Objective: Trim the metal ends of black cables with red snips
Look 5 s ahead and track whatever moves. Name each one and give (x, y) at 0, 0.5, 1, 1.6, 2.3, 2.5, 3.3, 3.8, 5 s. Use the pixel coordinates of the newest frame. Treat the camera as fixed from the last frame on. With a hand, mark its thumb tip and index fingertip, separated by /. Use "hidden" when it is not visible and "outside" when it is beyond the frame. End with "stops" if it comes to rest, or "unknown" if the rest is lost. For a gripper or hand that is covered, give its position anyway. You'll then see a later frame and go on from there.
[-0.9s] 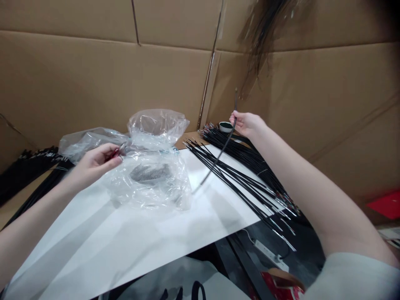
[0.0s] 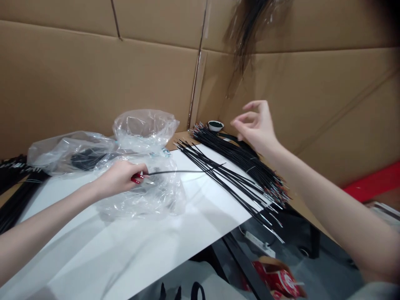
red thread snips: (138, 178) (144, 186) (103, 171) (114, 162) (105, 161) (102, 157) (118, 165) (114, 158) (97, 167)
black cable with metal tip: (191, 172) (173, 182) (144, 168) (149, 168) (153, 166) (152, 167) (179, 172) (172, 173) (163, 167)
left hand: (136, 177)/(144, 178) (138, 182)/(147, 179) (114, 174)/(114, 171) (129, 159)/(127, 162) (116, 157)/(127, 152) (114, 151)/(122, 143) (132, 162)/(132, 151) (131, 154)/(126, 159) (104, 143)/(127, 142)
right hand: (231, 123)/(234, 117) (135, 165)/(138, 176) (135, 165)/(137, 172) (134, 160)/(136, 167) (138, 157)/(140, 163) (137, 158)/(138, 163) (136, 159)/(137, 163) (132, 157)/(136, 160) (135, 141)/(133, 145)

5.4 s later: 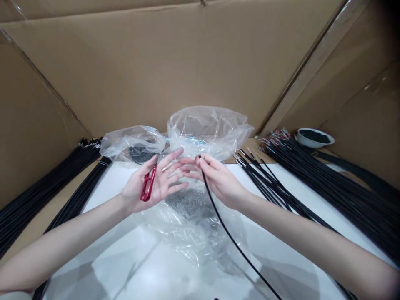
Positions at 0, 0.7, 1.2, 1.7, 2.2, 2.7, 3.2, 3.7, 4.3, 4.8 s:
red thread snips: (149, 182) (156, 173) (157, 172) (158, 174) (159, 174) (158, 172) (160, 173) (161, 174) (163, 177) (169, 185)
black cable with metal tip: (226, 229) (222, 235) (224, 233) (223, 235) (223, 234) (223, 235) (223, 235) (223, 235) (220, 236) (219, 237)
left hand: (161, 154)/(184, 151) (162, 148)/(183, 144) (161, 147)/(183, 143) (163, 147)/(186, 143) (163, 147)/(184, 143) (162, 146)/(183, 143) (163, 148)/(185, 145) (164, 148)/(186, 145) (166, 150)/(188, 148) (169, 152)/(189, 147)
right hand: (194, 160)/(189, 167) (187, 180)/(180, 183) (194, 177)/(187, 182) (193, 178)/(186, 181) (193, 181)/(186, 186) (194, 180)/(188, 184) (196, 179)/(187, 182) (197, 180)/(188, 184) (194, 182)/(183, 185) (199, 184)/(190, 189)

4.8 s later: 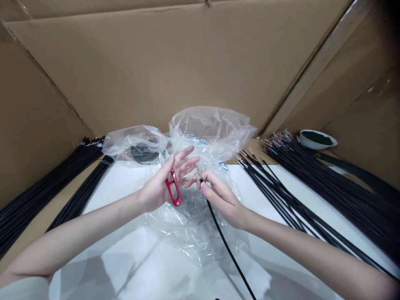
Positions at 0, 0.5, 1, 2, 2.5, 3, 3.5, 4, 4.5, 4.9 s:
red thread snips: (173, 185) (177, 191) (177, 192) (162, 173) (169, 184) (170, 184) (166, 167) (171, 187) (173, 175) (167, 171)
black cable with metal tip: (223, 238) (224, 237) (224, 236) (216, 237) (215, 238) (216, 236) (219, 236) (216, 238) (212, 237) (212, 237)
left hand: (173, 152)/(193, 147) (179, 157)/(199, 149) (180, 158)/(201, 151) (182, 171)/(183, 166) (184, 189)/(184, 174) (184, 181)/(184, 180) (187, 170)/(181, 173) (182, 183)/(183, 181) (185, 176)/(184, 178) (188, 180)/(181, 173)
right hand: (203, 184)/(194, 189) (204, 184)/(193, 189) (204, 185)/(199, 193) (192, 181)/(192, 188) (190, 181)/(189, 189) (191, 182)/(190, 190) (189, 181)/(193, 185) (191, 187)/(194, 192) (190, 190)/(186, 191) (190, 190)/(194, 189)

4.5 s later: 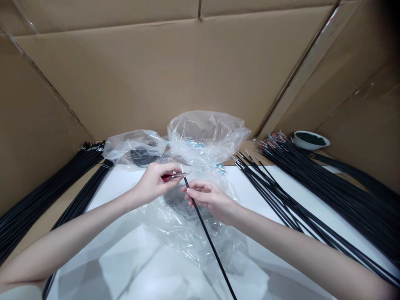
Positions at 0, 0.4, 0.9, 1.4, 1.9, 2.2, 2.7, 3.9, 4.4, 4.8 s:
red thread snips: (171, 177) (165, 173) (170, 179) (164, 165) (159, 172) (171, 182) (172, 179) (173, 182) (163, 176) (161, 174)
left hand: (183, 178)/(181, 180) (185, 181)/(179, 174) (180, 179)/(181, 179) (182, 167)/(176, 172) (179, 173)/(176, 173) (179, 180)/(180, 179) (180, 180)/(180, 179) (180, 184)/(180, 180) (172, 181)/(170, 179) (169, 179)/(161, 179)
right hand: (187, 191)/(183, 192) (187, 191)/(191, 190) (187, 187)/(192, 187) (187, 191)/(187, 191) (190, 187)/(188, 186) (187, 191)/(188, 189) (186, 193)/(191, 190) (184, 192)/(192, 189) (185, 187)/(193, 186) (180, 190)/(187, 188)

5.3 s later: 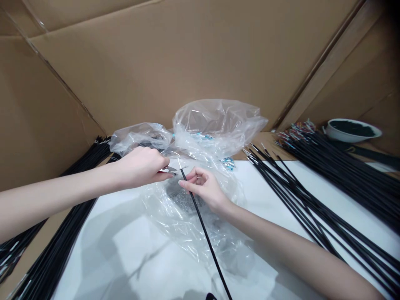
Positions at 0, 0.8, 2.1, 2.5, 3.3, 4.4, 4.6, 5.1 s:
red thread snips: (166, 169) (175, 169) (172, 172) (176, 170) (175, 172) (177, 172) (180, 172) (174, 169)
left hand: (172, 174)/(158, 173) (180, 175)/(164, 173) (175, 176)/(162, 175) (178, 175)/(167, 176) stops
right hand: (179, 183)/(189, 182) (187, 173)/(187, 181) (181, 182)/(183, 191) (181, 182)/(181, 192) (180, 183)/(179, 192) (179, 183)/(179, 193) (179, 183)/(179, 193) (183, 178)/(179, 186)

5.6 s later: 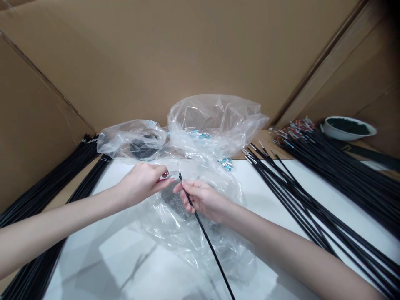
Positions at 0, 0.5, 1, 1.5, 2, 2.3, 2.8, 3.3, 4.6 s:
left hand: (173, 181)/(164, 179) (171, 179)/(161, 180) (172, 179)/(162, 180) (168, 180)/(162, 179) (174, 181)/(160, 187) (175, 178)/(160, 186) (173, 179)/(162, 182) (178, 177)/(162, 184) (177, 179)/(166, 182)
right hand: (180, 181)/(175, 192) (181, 180)/(177, 188) (181, 182)/(178, 189) (182, 182)/(181, 187) (181, 180)/(180, 189) (180, 180)/(179, 188) (180, 181)/(179, 186) (180, 179)/(180, 187) (180, 181)/(186, 186)

